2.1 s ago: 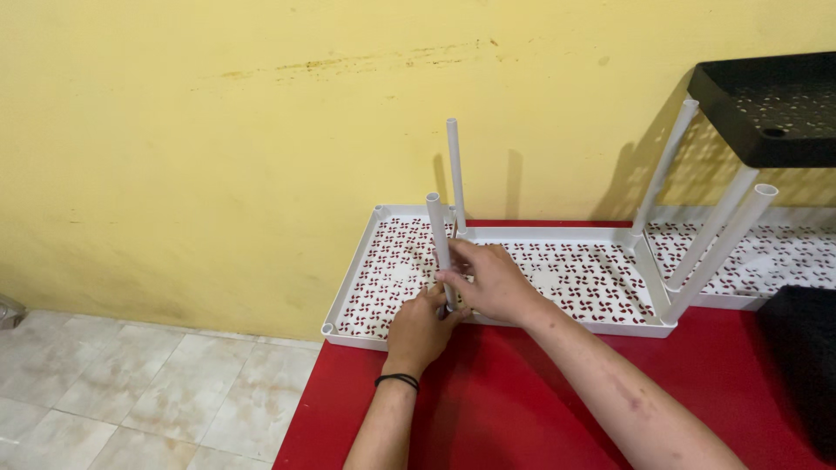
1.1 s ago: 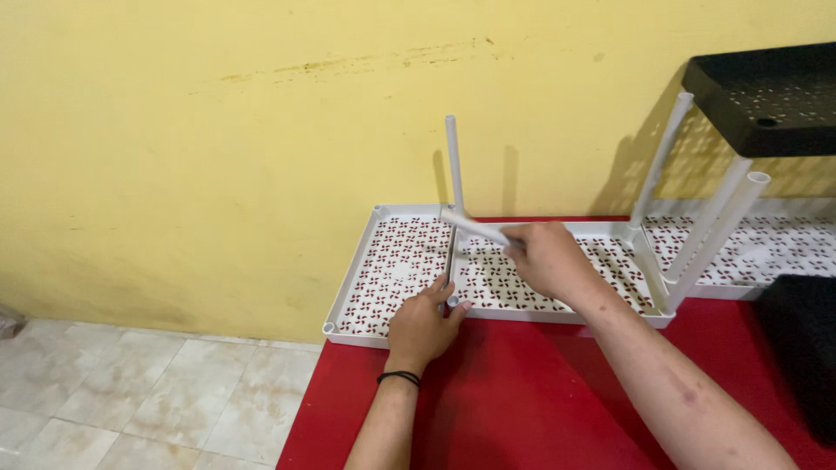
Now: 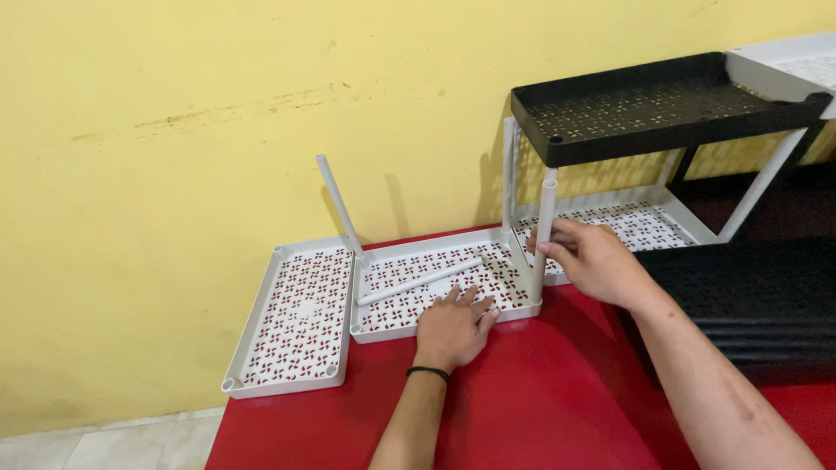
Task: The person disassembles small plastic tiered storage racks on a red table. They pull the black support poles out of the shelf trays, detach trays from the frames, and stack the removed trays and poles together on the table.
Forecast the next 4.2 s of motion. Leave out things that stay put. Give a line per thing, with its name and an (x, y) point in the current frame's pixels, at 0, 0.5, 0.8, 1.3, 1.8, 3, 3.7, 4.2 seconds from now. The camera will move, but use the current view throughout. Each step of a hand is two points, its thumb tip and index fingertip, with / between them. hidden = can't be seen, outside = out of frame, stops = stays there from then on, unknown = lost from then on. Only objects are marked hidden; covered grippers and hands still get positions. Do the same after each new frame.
white plastic pole: (542, 242) (546, 238) (561, 200) (449, 296) (453, 348) (476, 361) stops
white plastic pole: (508, 175) (508, 175) (508, 175) (508, 175) (508, 175) (511, 207) (510, 206) (505, 200)
white perforated tray: (444, 283) (443, 285) (443, 285) (443, 282) (445, 317) (451, 338) stops
left hand: (495, 314)/(489, 301) (495, 313)/(489, 302) (496, 311)/(490, 300) (375, 266)/(369, 273) (424, 296)/(390, 277) (479, 352)/(445, 293) stops
right hand: (539, 245)/(536, 235) (533, 248)/(551, 238) (546, 218)/(543, 195) (459, 298)/(456, 281) (472, 351)/(470, 332) (507, 239)/(517, 228) (507, 237)/(515, 218) (503, 226)/(516, 216)

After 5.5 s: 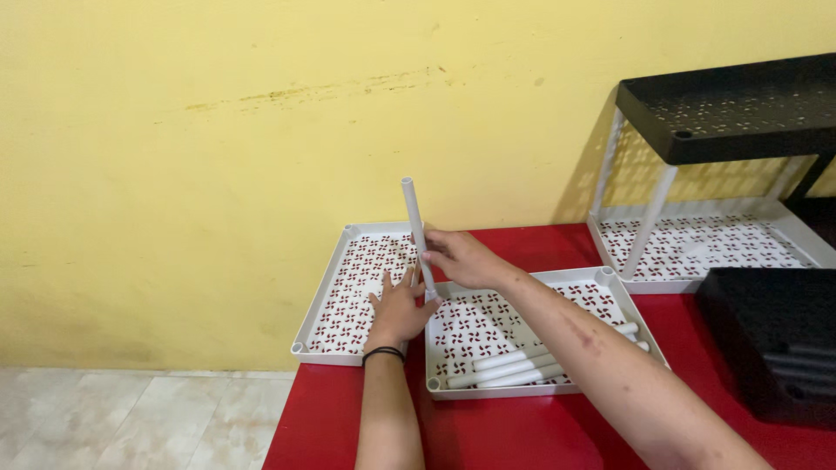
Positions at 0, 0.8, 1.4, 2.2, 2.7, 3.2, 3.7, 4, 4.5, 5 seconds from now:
white plastic pole: (418, 238) (423, 235) (426, 231) (439, 193) (519, 362) stops
white perforated tray: (538, 332) (533, 356) (535, 357) (533, 357) (528, 351) (511, 360) (392, 308) (375, 293) (370, 290) (369, 286)
left hand: (440, 304)/(431, 283) (435, 303)/(435, 305) (437, 302)/(438, 302) (437, 299)/(435, 299) (435, 296)/(424, 302) (396, 320)/(396, 309) (296, 324)/(287, 334) (296, 334)/(293, 353) (298, 324)/(302, 335) (291, 325)/(300, 334)
right hand: (422, 251)/(411, 228) (419, 252)/(415, 241) (420, 253)/(424, 239) (436, 214)/(438, 201) (578, 338)/(595, 311) (621, 360)/(624, 347) (452, 239)/(453, 230) (391, 216)/(388, 203) (403, 246)/(425, 228) (407, 252)/(422, 222)

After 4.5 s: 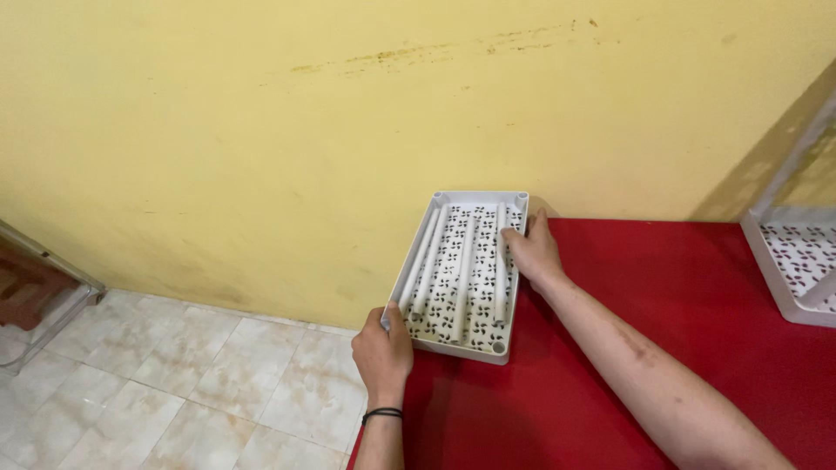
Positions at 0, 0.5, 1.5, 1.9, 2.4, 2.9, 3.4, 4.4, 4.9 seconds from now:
black tray stack with black poles: outside outside outside outside outside outside outside (616, 378) (585, 302)
left hand: (391, 306)/(392, 315) (384, 306)/(390, 313) (490, 318)/(475, 292) outside outside outside outside (529, 420)/(501, 397) (568, 413)/(505, 365)
right hand: (504, 232)/(528, 212) (507, 239)/(525, 205) (656, 294)/(663, 276) outside outside outside outside (692, 310)/(747, 272) (641, 238)/(661, 234)

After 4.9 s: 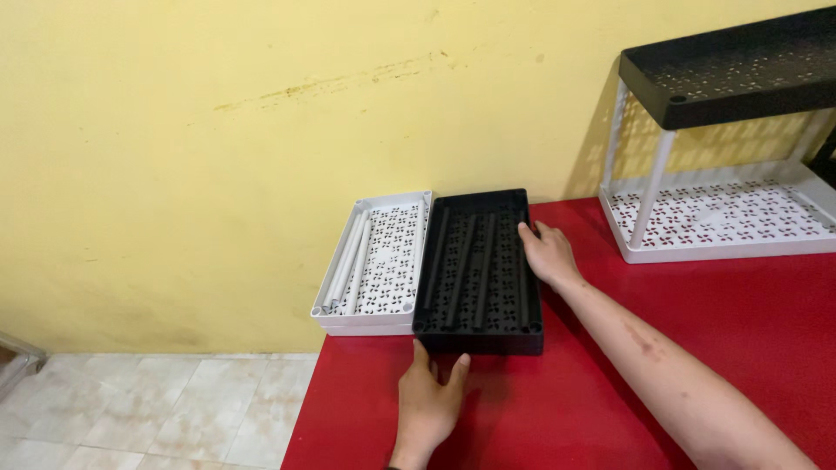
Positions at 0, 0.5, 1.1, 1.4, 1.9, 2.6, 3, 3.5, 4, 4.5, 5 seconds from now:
black tray stack with black poles: (477, 270) (480, 262) (480, 258) (475, 248) stops
black perforated tray: (738, 68) (738, 68) (738, 68) (738, 68) (739, 104) (779, 92) (792, 93) (783, 130) (745, 145) (777, 130) (742, 97)
white rack base with four poles: (721, 214) (721, 214) (721, 214) (721, 214) (704, 245) (750, 271) (777, 272) (752, 288) (701, 271) (727, 257) (715, 267)
left hand: (465, 357)/(419, 332) (451, 346)/(427, 276) (457, 341)/(425, 271) (550, 294)/(516, 243) (582, 240)/(545, 196) (728, 144)/(678, 107) (767, 136)/(707, 94) (700, 163)/(649, 103) (663, 159)/(585, 106) (633, 151)/(592, 121) (612, 125)/(579, 107)
right hand: (515, 214)/(536, 211) (524, 231)/(524, 230) (525, 226)/(523, 229) (649, 204)/(657, 211) (684, 228)/(656, 228) outside outside outside outside outside outside

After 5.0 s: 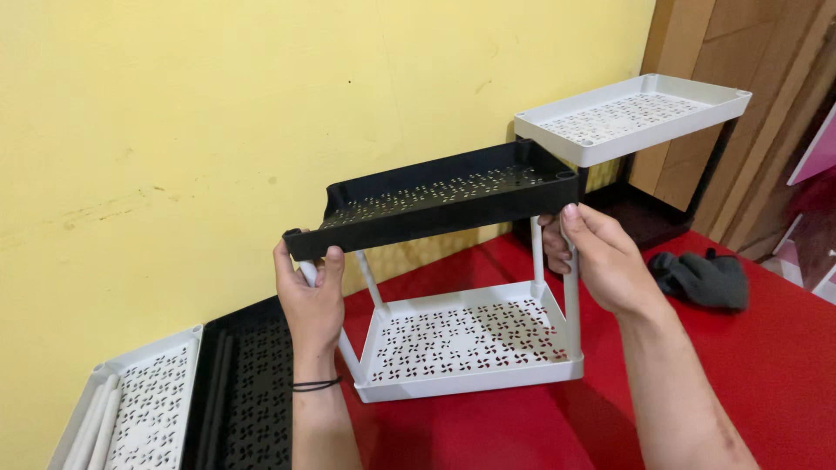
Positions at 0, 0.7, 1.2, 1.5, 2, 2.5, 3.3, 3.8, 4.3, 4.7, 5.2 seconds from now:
black perforated tray: (438, 198) (447, 229) (469, 224) (479, 229) (442, 209) (455, 258) (444, 216) (452, 222) (449, 228) (463, 194) (452, 191)
white rack base with four poles: (464, 342) (471, 347) (495, 369) (479, 357) (461, 346) (461, 390) (462, 334) (491, 339) (459, 352) (483, 339) (481, 333)
left hand: (336, 245)/(308, 229) (366, 321)/(368, 312) (507, 330)/(508, 282) (382, 246)/(340, 225) (334, 253)/(349, 244) (327, 261)/(346, 276) (416, 283)/(402, 276) (501, 285)/(478, 271) (344, 242)/(345, 257) (375, 250)/(397, 260) (389, 256)/(404, 254)
right hand: (569, 207)/(546, 230) (592, 194)/(562, 219) (534, 287)/(532, 289) (541, 324)/(528, 300) (564, 210)/(523, 223) (591, 195)/(564, 188) (578, 190)/(564, 205) (538, 226)/(546, 197) (437, 345)/(493, 289) (539, 241)/(526, 204) (550, 228)/(557, 182)

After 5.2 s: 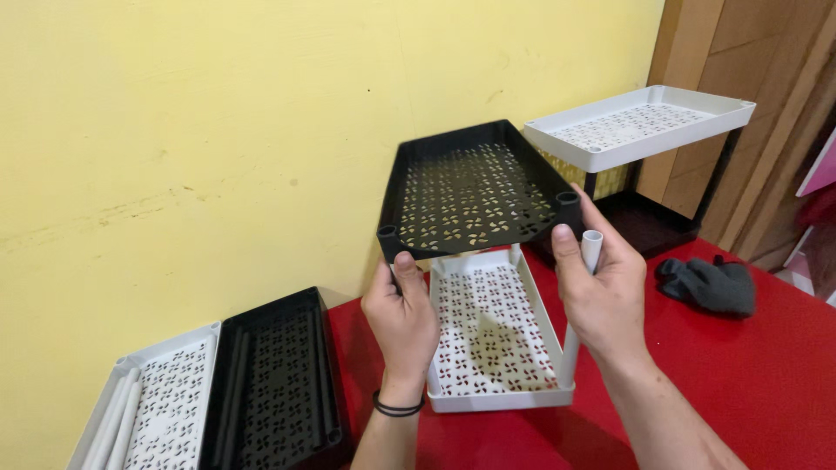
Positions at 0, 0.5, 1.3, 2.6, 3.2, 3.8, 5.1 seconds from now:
black perforated tray: (468, 192) (478, 199) (499, 202) (388, 344) (386, 353) stops
white rack base with four poles: (492, 330) (492, 339) (533, 340) (522, 351) (522, 351) (522, 351) (513, 315)
left hand: (408, 252)/(421, 252) (424, 253)/(432, 248) (466, 266)/(428, 222) (355, 399)/(362, 390) (369, 412)/(353, 415) (504, 444)/(473, 364) (509, 393)/(485, 346)
right hand: (561, 227)/(568, 185) (570, 220)/(569, 182) (613, 205)/(621, 208) (436, 357)/(449, 337) (474, 389)/(471, 370) (514, 315)/(516, 287) (486, 307)/(482, 279)

